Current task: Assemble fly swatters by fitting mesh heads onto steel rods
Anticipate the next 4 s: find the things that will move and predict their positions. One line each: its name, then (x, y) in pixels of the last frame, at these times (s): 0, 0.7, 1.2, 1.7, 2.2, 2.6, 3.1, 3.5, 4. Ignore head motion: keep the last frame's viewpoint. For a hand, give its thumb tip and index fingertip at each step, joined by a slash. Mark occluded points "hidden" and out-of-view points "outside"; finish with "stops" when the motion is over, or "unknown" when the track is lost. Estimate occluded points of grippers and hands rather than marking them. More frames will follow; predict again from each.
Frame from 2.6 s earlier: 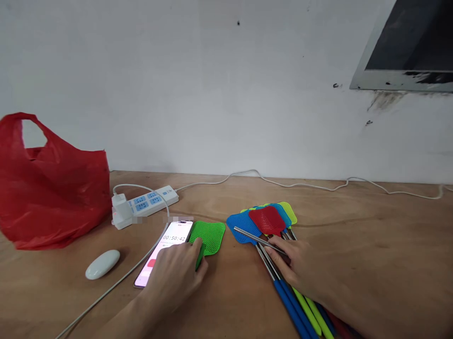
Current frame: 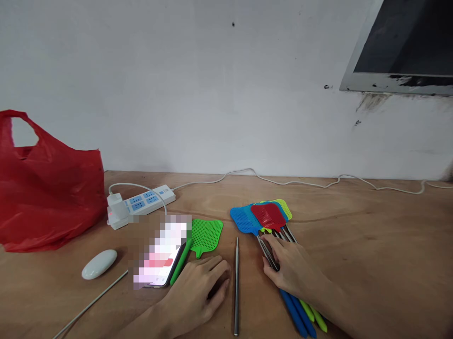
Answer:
blue mesh swatter head: (244, 219) (249, 204) (241, 206) (233, 221) (230, 239) (234, 248) (234, 254) (229, 247) (234, 256)
blue handle grip: hidden (312, 303) (313, 291) (317, 297) (326, 311) (327, 317) (338, 322) (339, 322) (319, 308)
steel rod: hidden (270, 240) (270, 240) (267, 250) (270, 268) (284, 285) (284, 286) (278, 279) (287, 247)
left hand: (225, 282)/(227, 287) (224, 283)/(241, 278) (226, 281)/(240, 277) (222, 262)/(221, 273) (219, 245)/(216, 271) (227, 255)/(218, 271) (223, 248)/(220, 268) (216, 238)/(214, 254) (227, 250)/(218, 268)
right hand: (268, 258)/(261, 243) (271, 247)/(269, 231) (270, 242)/(267, 227) (265, 256)/(257, 241) (263, 268)/(264, 264) (259, 269)/(269, 287) (260, 275)/(270, 295) (259, 268)/(269, 290) (265, 246)/(258, 252)

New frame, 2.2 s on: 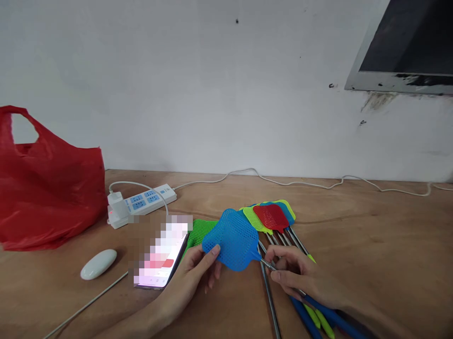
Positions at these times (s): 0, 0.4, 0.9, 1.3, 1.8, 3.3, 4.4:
blue mesh swatter head: (232, 240) (236, 249) (237, 255) (231, 248) (237, 258) (212, 231) (211, 235)
blue handle grip: (334, 317) (335, 324) (347, 329) (348, 329) (327, 314) (288, 299) (234, 277)
steel rod: (275, 270) (289, 289) (289, 290) (282, 282) (292, 249) (302, 247) (273, 255)
left hand: (221, 246)/(218, 273) (229, 257)/(220, 273) (225, 249)/(223, 269) (218, 239)/(216, 255) (230, 252)/(220, 269) (219, 261)/(226, 249) (230, 282)/(228, 290)
right hand: (267, 271)/(267, 266) (263, 271)/(273, 290) (264, 277)/(274, 299) (263, 271)/(274, 294) (270, 248)/(261, 254) (293, 223)/(291, 251) (270, 253)/(259, 255)

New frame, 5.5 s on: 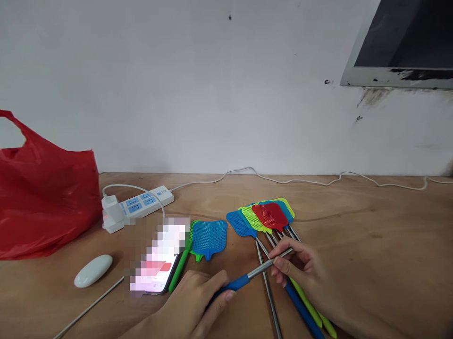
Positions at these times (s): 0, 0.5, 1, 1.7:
blue handle grip: (227, 288) (233, 288) (238, 292) (199, 250)
steel rod: (265, 266) (266, 266) (269, 270) (281, 251)
left hand: (230, 291)/(223, 306) (232, 289)/(220, 317) (233, 291)/(221, 324) (197, 253)/(202, 233)
right hand: (270, 255)/(270, 260) (271, 259)/(269, 259) (277, 259)/(271, 265) (288, 226)/(287, 237)

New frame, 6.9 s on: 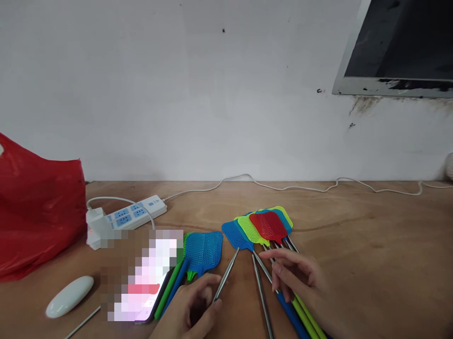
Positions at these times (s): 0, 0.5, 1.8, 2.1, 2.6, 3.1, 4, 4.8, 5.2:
steel rod: (221, 287) (266, 326) stops
red mesh swatter head: (268, 226) (268, 226) (268, 226) (268, 226) (268, 226) (263, 216) (295, 238) (313, 234) (312, 231)
red handle grip: hidden hidden hidden hidden (331, 323) (361, 322) (228, 322) (226, 307) (225, 304)
steel rod: hidden hidden hidden hidden (289, 263) (304, 262) (255, 288) (262, 274) (261, 271)
left hand: (222, 300)/(222, 283) (230, 310)/(223, 326) (230, 317)/(222, 338) (229, 318)/(222, 338) (228, 317)/(220, 337) (229, 319)/(221, 338) (237, 334)/outside (226, 306)/outside (225, 304)/outside
right hand: (272, 263)/(258, 259) (271, 260)/(264, 264) (262, 298)/(256, 295) (273, 268)/(271, 273) (286, 250)/(292, 255) (281, 239)/(288, 252) (271, 268)/(267, 273) (283, 251)/(285, 255) (285, 248)/(286, 250)

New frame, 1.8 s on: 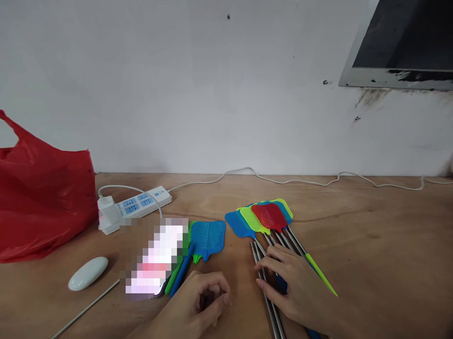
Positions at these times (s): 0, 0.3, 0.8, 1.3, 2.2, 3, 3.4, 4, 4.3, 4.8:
red mesh swatter head: (269, 216) (269, 216) (269, 216) (264, 206) (295, 225) (312, 221) (311, 218) (307, 220) (300, 229) (302, 231)
red handle grip: hidden hidden (325, 300) (353, 297) (231, 296) (230, 283) (229, 281) (229, 281) (229, 287) (224, 291)
steel rod: hidden hidden (288, 249) (302, 247) (256, 268) (263, 256) (262, 253) (261, 255) (257, 262) (255, 267)
left hand: (233, 292)/(226, 310) (232, 293)/(226, 310) (232, 292)/(224, 309) (233, 293)/(225, 310) (240, 305)/(224, 315) (230, 282)/(212, 318) (229, 280)/(210, 318) (230, 284)/(213, 315) (231, 289)/(210, 318) (232, 293)/(212, 320)
right hand: (263, 278)/(257, 276) (273, 252)/(271, 257) (286, 238)/(291, 242) (281, 226)/(288, 238) (272, 249)/(268, 255) (284, 235)/(285, 240) (286, 232)/(286, 236) (287, 227)/(286, 236) (279, 239)/(277, 252) (277, 245)/(273, 265)

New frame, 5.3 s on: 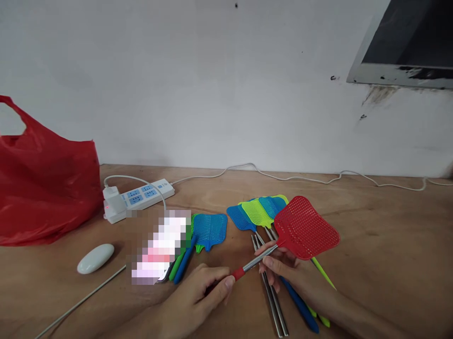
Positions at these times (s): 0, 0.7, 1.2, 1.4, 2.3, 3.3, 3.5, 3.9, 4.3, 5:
red mesh swatter head: (305, 229) (318, 226) (314, 220) (317, 225) (309, 194) (275, 200) (275, 201) (260, 205) (246, 226) (236, 244)
red handle grip: (230, 279) (236, 278) (236, 277) (227, 278) (222, 270) hidden hidden (198, 241) hidden hidden
steel rod: (260, 257) (268, 255) (266, 253) (267, 256) (291, 266) (303, 283) (304, 282) (310, 287) (311, 295) (312, 305)
left hand: (237, 277)/(222, 307) (236, 275)/(218, 311) (238, 278)/(229, 303) (238, 279)/(230, 292) (229, 275)/(229, 290) (197, 248)/(202, 243) (200, 247)/(205, 243) (212, 259)/(216, 261) (210, 241)/(215, 247) (218, 244)/(220, 246)
right hand: (265, 257)/(259, 255) (277, 251)/(272, 250) (275, 249)/(266, 249) (271, 248)/(264, 253) (295, 221)/(289, 235) (280, 234)/(276, 250) (287, 229)/(276, 244) (277, 233)/(279, 254) (268, 247)/(278, 271) (266, 267)/(276, 294)

